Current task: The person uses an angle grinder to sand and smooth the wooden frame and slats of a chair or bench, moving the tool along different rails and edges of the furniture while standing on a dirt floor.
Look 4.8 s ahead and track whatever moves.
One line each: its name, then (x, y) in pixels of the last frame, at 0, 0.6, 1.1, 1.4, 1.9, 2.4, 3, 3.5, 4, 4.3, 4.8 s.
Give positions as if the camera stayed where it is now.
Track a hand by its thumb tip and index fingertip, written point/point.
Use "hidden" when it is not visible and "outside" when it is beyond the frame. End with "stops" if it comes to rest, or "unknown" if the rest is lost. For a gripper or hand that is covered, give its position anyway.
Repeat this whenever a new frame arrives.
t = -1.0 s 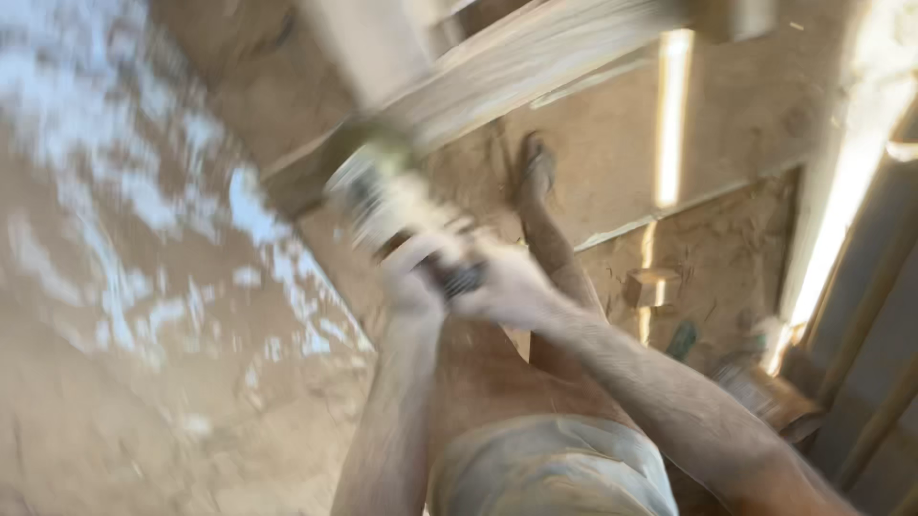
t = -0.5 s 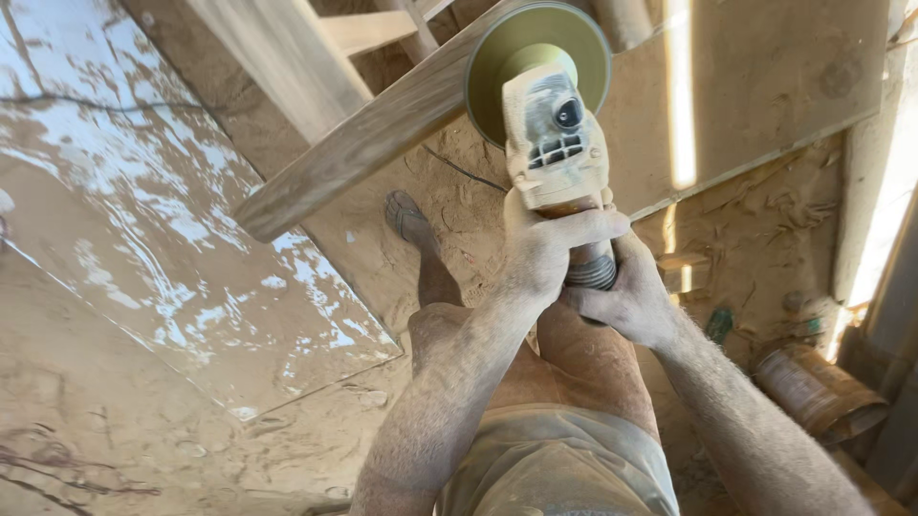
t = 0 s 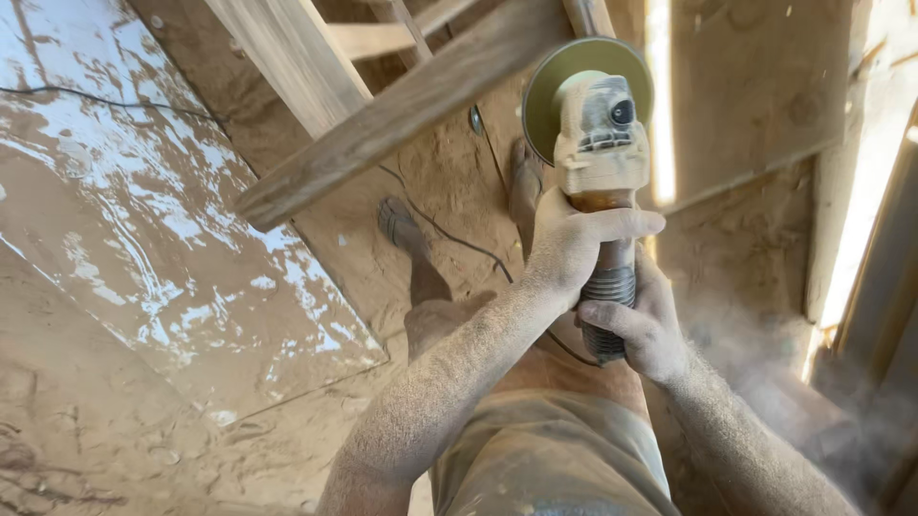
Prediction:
dusty angle grinder with sanding disc: (598, 165) (623, 121) (592, 160) (578, 204) (502, 137) (303, 254) (585, 140) (408, 213) hidden hidden hidden
left hand: (648, 208)/(623, 150) (694, 205)/(643, 158) (611, 215)/(624, 170) (614, 265)/(608, 225) (531, 192)/(519, 161) (339, 280)/(323, 247) (579, 204)/(557, 170) (432, 223)/(427, 212) (398, 200)/(394, 192) (386, 205)/(381, 197) (412, 165)/(407, 156)
right hand: (584, 295)/(588, 229) (622, 277)/(591, 237) (597, 291)/(638, 206) (568, 304)/(577, 240) (500, 246)/(497, 207) (349, 312)/(360, 253) (527, 222)/(525, 205) (431, 259)/(433, 231) (482, 198)/(490, 176) (506, 200)/(517, 178) (422, 200)/(427, 172)

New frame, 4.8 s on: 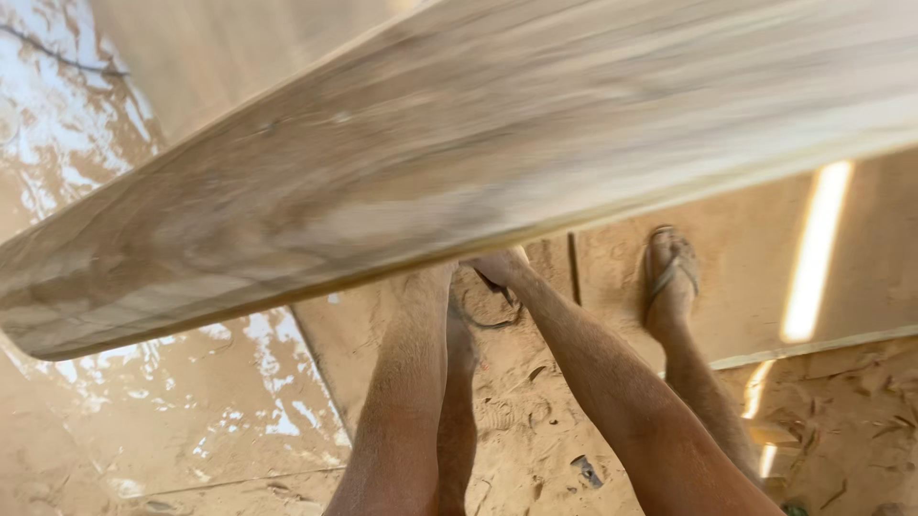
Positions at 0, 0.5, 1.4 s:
dusty angle grinder with sanding disc: hidden (597, 146) (612, 109)
left hand: (454, 214)/(450, 200) (612, 135)/(601, 131) (652, 115)/(630, 108)
right hand: (459, 267)/(473, 227) (571, 198)/(590, 157) (617, 190)/(624, 163)

